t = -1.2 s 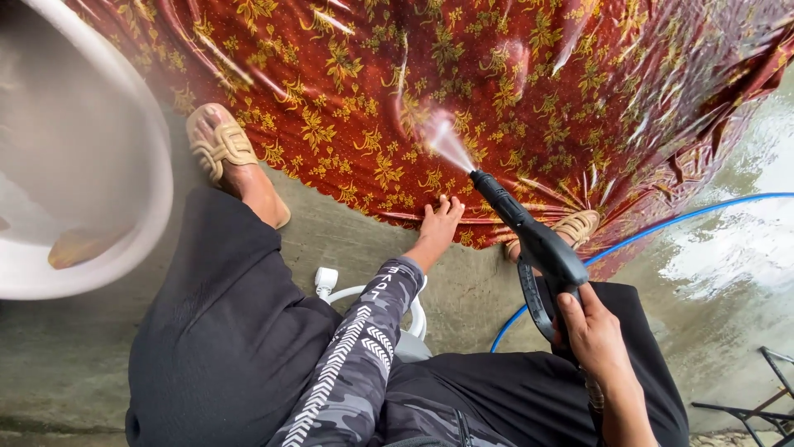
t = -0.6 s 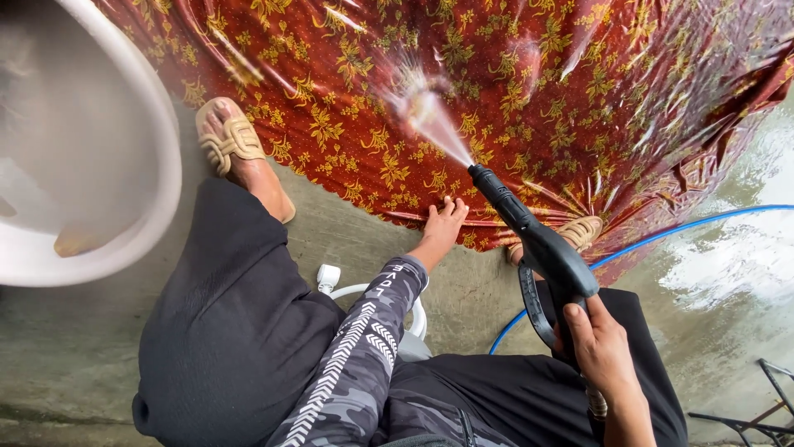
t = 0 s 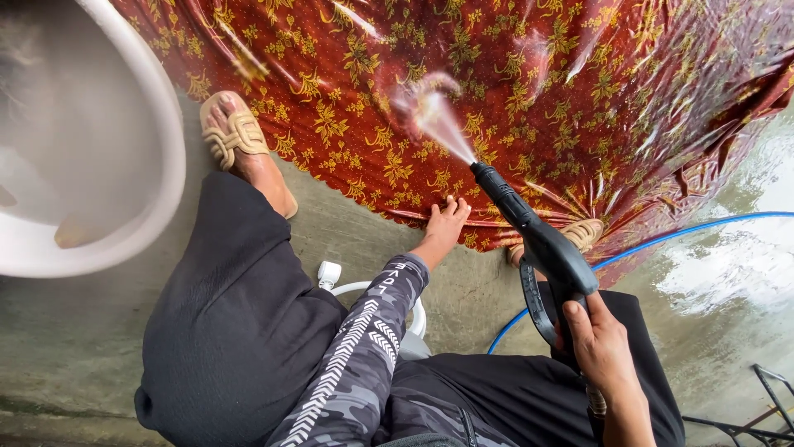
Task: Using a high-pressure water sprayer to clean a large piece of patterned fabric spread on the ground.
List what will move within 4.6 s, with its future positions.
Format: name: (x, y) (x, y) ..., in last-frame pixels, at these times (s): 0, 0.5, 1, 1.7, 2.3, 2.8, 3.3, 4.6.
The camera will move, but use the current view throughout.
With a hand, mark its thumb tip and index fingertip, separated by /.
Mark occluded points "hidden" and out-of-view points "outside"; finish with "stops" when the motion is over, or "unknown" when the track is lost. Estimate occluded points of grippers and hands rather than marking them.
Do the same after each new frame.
left hand: (446, 226)/(469, 206) (445, 228)/(470, 205) (447, 226)/(470, 205) (425, 211)/(454, 187) (425, 215)/(455, 187) (425, 218)/(455, 186) (437, 206)/(454, 188) (438, 208)/(454, 187)
right hand: (571, 304)/(565, 309) (565, 294)/(558, 300) (571, 299)/(566, 312) (564, 289)/(558, 297) (547, 270)/(549, 283) (549, 273)/(548, 281) (533, 259)/(538, 265) (525, 248)/(529, 257)

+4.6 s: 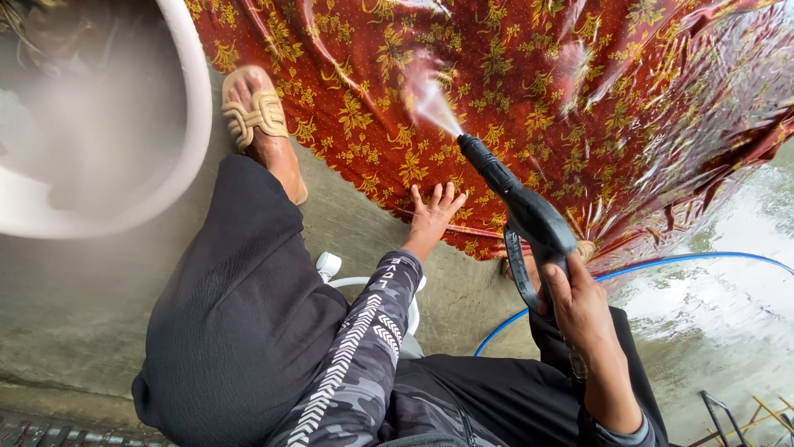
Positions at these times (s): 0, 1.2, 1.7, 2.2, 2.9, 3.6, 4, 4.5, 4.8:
left hand: (445, 212)/(464, 194) (434, 219)/(465, 192) (444, 212)/(464, 193) (445, 212)/(465, 193) (447, 213)/(464, 194) (456, 216)/(463, 196) (447, 208)/(465, 192) (441, 205)/(465, 189) (437, 226)/(453, 183)
right hand: (544, 265)/(544, 274) (547, 275)/(547, 287) (529, 255)/(533, 267) (520, 264)/(521, 271) (503, 249)/(504, 244) (508, 259)/(510, 257) (494, 245)/(498, 251) (500, 256)/(504, 261) (493, 257)/(498, 260)

